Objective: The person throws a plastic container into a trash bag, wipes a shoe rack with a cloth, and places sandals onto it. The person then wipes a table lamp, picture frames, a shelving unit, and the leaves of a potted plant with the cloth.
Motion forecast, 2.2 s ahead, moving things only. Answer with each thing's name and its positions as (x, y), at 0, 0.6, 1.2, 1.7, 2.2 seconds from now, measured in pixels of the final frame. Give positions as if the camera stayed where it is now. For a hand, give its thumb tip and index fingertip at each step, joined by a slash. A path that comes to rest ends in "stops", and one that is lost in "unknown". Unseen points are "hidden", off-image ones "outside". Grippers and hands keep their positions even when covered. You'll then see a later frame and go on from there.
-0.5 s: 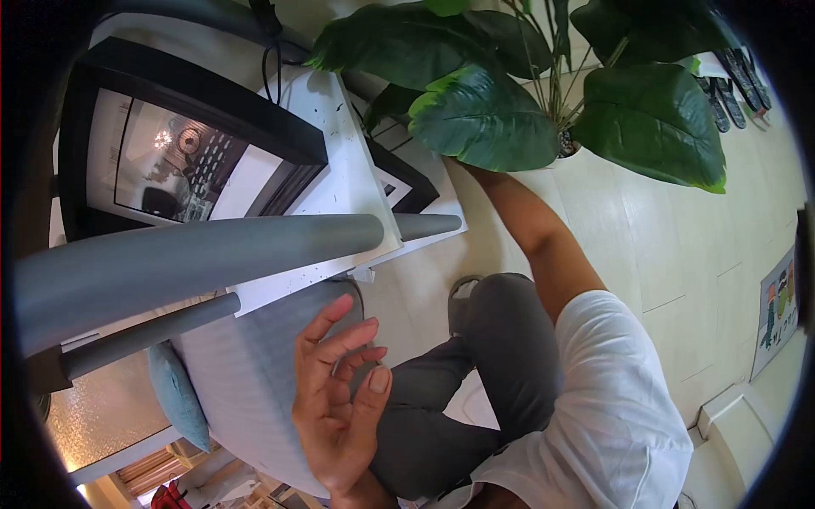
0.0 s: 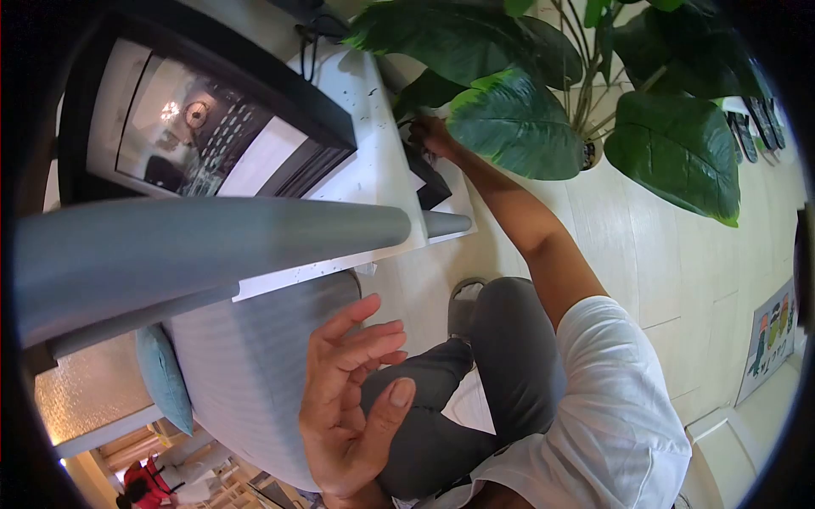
small grey-brown cloth: (418, 137) (448, 148) (483, 214) (556, 405) hidden
left hand: (410, 379)/(388, 329) (459, 369)/(458, 333) (462, 198)/(460, 198) outside unknown
right hand: (415, 120)/(418, 121) (431, 130)/(443, 131) (434, 138)/(444, 144) (517, 331)/(511, 333) unknown

